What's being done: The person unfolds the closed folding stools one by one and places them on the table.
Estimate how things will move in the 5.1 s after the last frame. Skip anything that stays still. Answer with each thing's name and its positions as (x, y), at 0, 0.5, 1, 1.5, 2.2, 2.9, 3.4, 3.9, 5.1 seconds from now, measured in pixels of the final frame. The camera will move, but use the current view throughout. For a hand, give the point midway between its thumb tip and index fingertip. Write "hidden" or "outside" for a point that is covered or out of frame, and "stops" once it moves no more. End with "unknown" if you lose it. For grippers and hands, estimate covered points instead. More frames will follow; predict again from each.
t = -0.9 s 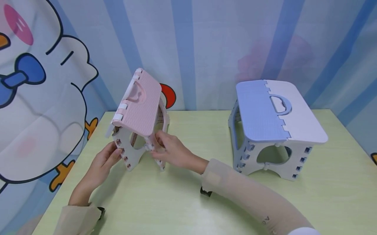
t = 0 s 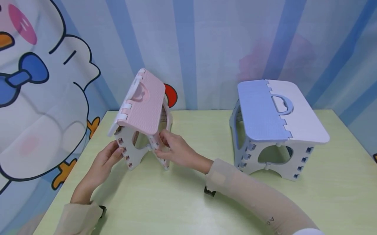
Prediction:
left hand: (129, 141) (129, 141) (129, 141) (129, 141) (130, 140) (130, 141) (130, 141) (131, 141) (114, 128)
right hand: (158, 144) (161, 144) (162, 144) (164, 144) (166, 144) (167, 144) (169, 144) (169, 144) (178, 118)

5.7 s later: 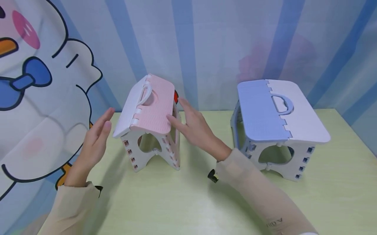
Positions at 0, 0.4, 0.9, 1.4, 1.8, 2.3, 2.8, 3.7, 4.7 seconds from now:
left hand: (119, 116) (127, 109) (135, 102) (139, 103) (138, 104) (139, 103) (139, 103) (140, 105) (143, 107)
right hand: (174, 107) (166, 100) (156, 97) (152, 98) stops

